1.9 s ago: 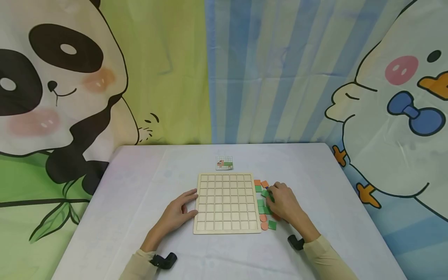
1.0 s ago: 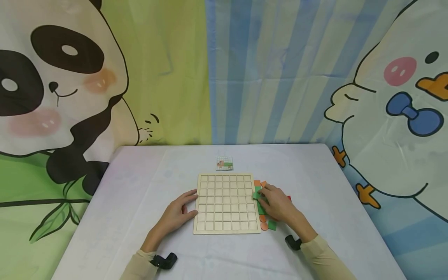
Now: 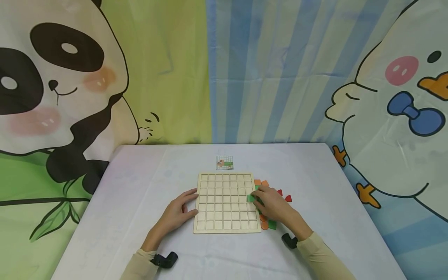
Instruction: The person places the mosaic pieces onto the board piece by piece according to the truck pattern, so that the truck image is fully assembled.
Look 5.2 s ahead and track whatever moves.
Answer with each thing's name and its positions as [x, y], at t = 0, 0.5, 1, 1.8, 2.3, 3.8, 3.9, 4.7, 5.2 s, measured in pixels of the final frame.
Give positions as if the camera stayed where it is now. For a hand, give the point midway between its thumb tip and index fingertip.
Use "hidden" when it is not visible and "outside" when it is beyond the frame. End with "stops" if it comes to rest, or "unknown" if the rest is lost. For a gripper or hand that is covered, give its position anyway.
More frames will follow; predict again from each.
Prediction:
green square tile: [257, 187] [257, 187] [257, 187] [259, 191] [259, 191] [256, 198] [255, 199] [252, 205] [251, 205]
right hand: [251, 201] [250, 201] [256, 198] [260, 195] [260, 194] [257, 201] [256, 202] [253, 209] [252, 209]

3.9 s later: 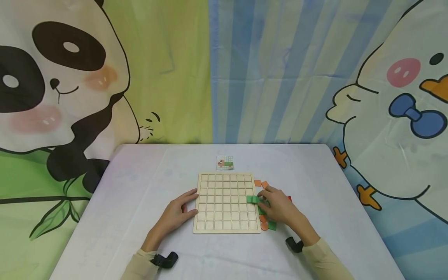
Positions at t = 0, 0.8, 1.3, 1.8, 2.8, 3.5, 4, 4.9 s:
right hand: [257, 203] [253, 209] [252, 210] [251, 210] [270, 203] stops

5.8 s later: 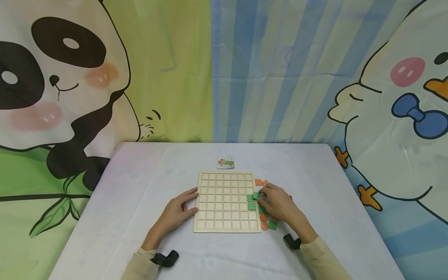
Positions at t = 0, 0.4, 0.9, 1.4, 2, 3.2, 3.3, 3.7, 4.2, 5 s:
green square tile: [257, 195] [249, 196] [243, 198] stops
right hand: [257, 200] [250, 199] [243, 201] [242, 201] [245, 200] [276, 208] stops

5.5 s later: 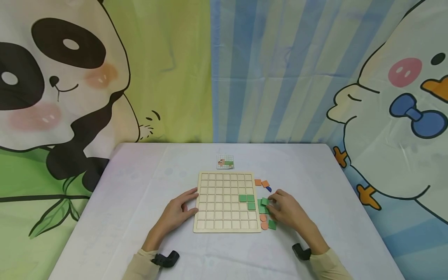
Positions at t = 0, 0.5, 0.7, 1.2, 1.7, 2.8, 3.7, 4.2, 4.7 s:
green square tile: [265, 201] [256, 202] [253, 203] [245, 204] stops
right hand: [266, 205] [257, 207] [254, 207] [246, 209] [244, 209] [253, 206] [270, 213] stops

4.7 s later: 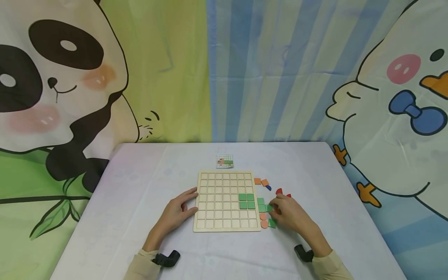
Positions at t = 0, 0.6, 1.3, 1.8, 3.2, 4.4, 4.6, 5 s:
green square tile: [270, 208] [265, 204] [246, 203] [237, 203] stops
right hand: [269, 211] [266, 208] [245, 207] [236, 208] [234, 207] [270, 227] stops

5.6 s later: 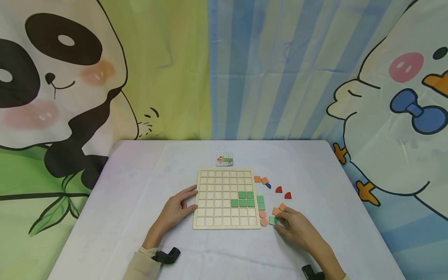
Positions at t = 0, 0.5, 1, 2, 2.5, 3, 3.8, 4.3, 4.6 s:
green square tile: [273, 221] [270, 216] [259, 207] [241, 195] [235, 195] stops
right hand: [274, 227] [271, 221] [259, 212] [241, 199] [235, 198] [234, 197] [234, 198] [245, 198] [253, 200]

